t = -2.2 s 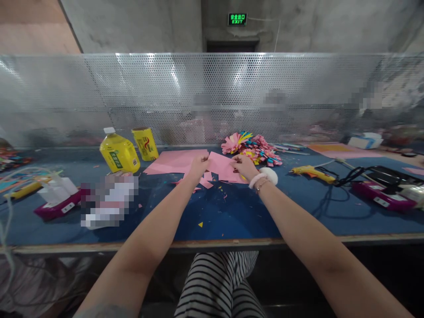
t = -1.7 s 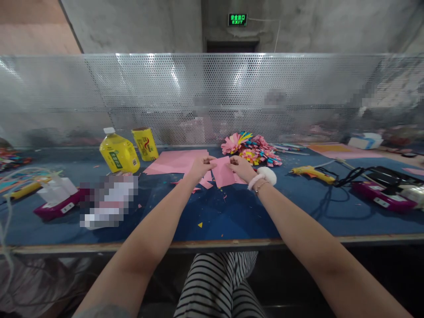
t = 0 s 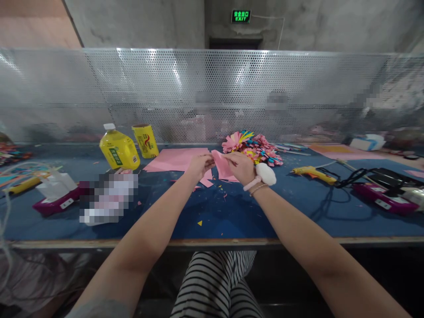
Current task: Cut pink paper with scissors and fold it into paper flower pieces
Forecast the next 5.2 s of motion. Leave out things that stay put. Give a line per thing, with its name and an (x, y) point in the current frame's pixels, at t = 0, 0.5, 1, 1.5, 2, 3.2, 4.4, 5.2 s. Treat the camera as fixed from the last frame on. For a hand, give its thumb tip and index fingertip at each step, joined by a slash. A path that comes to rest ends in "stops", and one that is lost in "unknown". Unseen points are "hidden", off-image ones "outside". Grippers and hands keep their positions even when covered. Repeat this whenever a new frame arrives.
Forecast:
left hand: (213, 158)/(215, 155) (225, 162)/(224, 157) (222, 158)/(215, 157) (218, 158)/(214, 157) (215, 153)/(213, 155) (213, 152)/(211, 154) (219, 153)/(216, 156) (219, 154)/(217, 156)
right hand: (229, 160)/(221, 156) (224, 163)/(219, 160) (231, 151)/(225, 158) (228, 158)/(228, 158) (228, 159)/(229, 159) (220, 166)/(213, 163) (219, 164)/(227, 169) (219, 165)/(224, 169)

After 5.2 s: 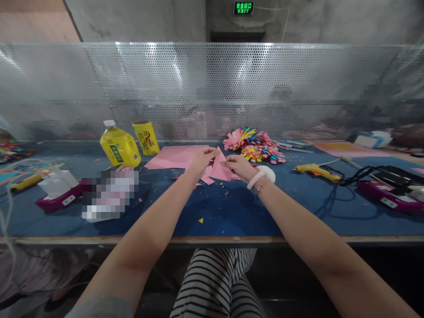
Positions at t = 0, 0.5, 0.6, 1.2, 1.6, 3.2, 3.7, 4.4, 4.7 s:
small pink paper sheet: (221, 166) (223, 163) (224, 163) (225, 162) (226, 162) (229, 164) (231, 162) (224, 151) (218, 149)
left hand: (221, 151)/(218, 153) (223, 153)/(219, 155) (224, 155)/(220, 156) (224, 156)/(221, 157) (224, 156)/(222, 157) (226, 160)/(226, 163) (229, 158)/(228, 164) (219, 157)/(221, 156) (217, 157)/(220, 155)
right hand: (221, 163)/(225, 166) (223, 159)/(229, 163) (224, 158)/(230, 162) (226, 156)/(231, 161) (225, 156)/(232, 161) (228, 152)/(229, 152) (231, 149)/(231, 151) (226, 158)/(225, 150) (231, 150)/(227, 152)

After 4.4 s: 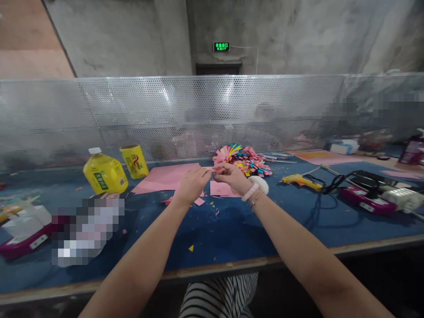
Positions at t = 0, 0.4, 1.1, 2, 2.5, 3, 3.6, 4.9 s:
small pink paper sheet: (212, 170) (206, 169) (207, 167) (207, 169) (209, 174) (210, 188) (215, 186) (213, 181)
left hand: (208, 177)/(210, 176) (205, 177)/(208, 174) (205, 177)/(209, 174) (206, 179)/(207, 180) (211, 182)/(213, 173) (212, 181)/(208, 187) (215, 178)/(212, 184) (213, 175)/(214, 173)
right hand: (214, 178)/(213, 169) (218, 169)/(214, 171) (216, 174)/(216, 167) (216, 178)/(218, 175) (219, 176)/(219, 177) (220, 180)/(217, 182) (217, 173)/(222, 176) (215, 177)/(209, 174)

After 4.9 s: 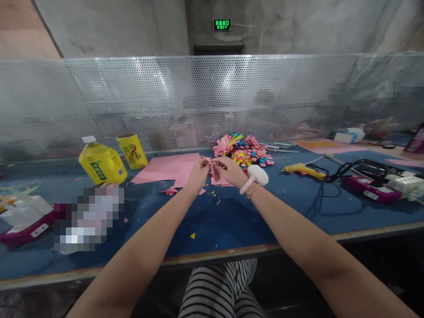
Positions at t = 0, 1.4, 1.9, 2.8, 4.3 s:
small pink paper sheet: (214, 170) (215, 166) (216, 166) (208, 163) (213, 164)
left hand: (214, 164)/(215, 162) (210, 162)/(209, 161) (215, 165)/(212, 165) (207, 161)/(203, 163) (218, 173)/(217, 163)
right hand: (216, 166)/(210, 163) (218, 164)/(222, 166) (219, 162)/(225, 167) (222, 167)/(219, 153) (219, 160)/(226, 167)

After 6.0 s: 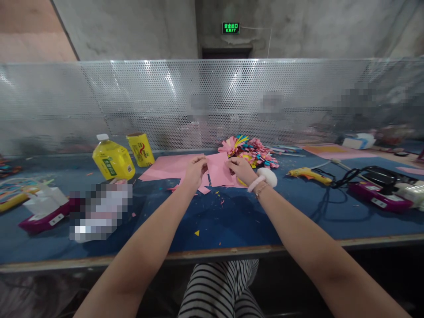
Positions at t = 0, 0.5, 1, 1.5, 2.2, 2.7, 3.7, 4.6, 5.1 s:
small pink paper sheet: (218, 169) (218, 169) (212, 172) (210, 173) (217, 178) (219, 179) (221, 179) stops
left hand: (209, 160)/(206, 159) (208, 161)/(206, 161) (205, 160)/(206, 161) (206, 160)/(203, 162) (215, 161)/(215, 161) stops
right hand: (226, 163)/(231, 169) (224, 166)/(220, 161) (221, 170)/(209, 166) (220, 177)/(206, 170) (214, 166)/(220, 169) (214, 168)/(220, 171) (216, 168)/(220, 170) (213, 172)/(221, 170) (212, 174)/(222, 172)

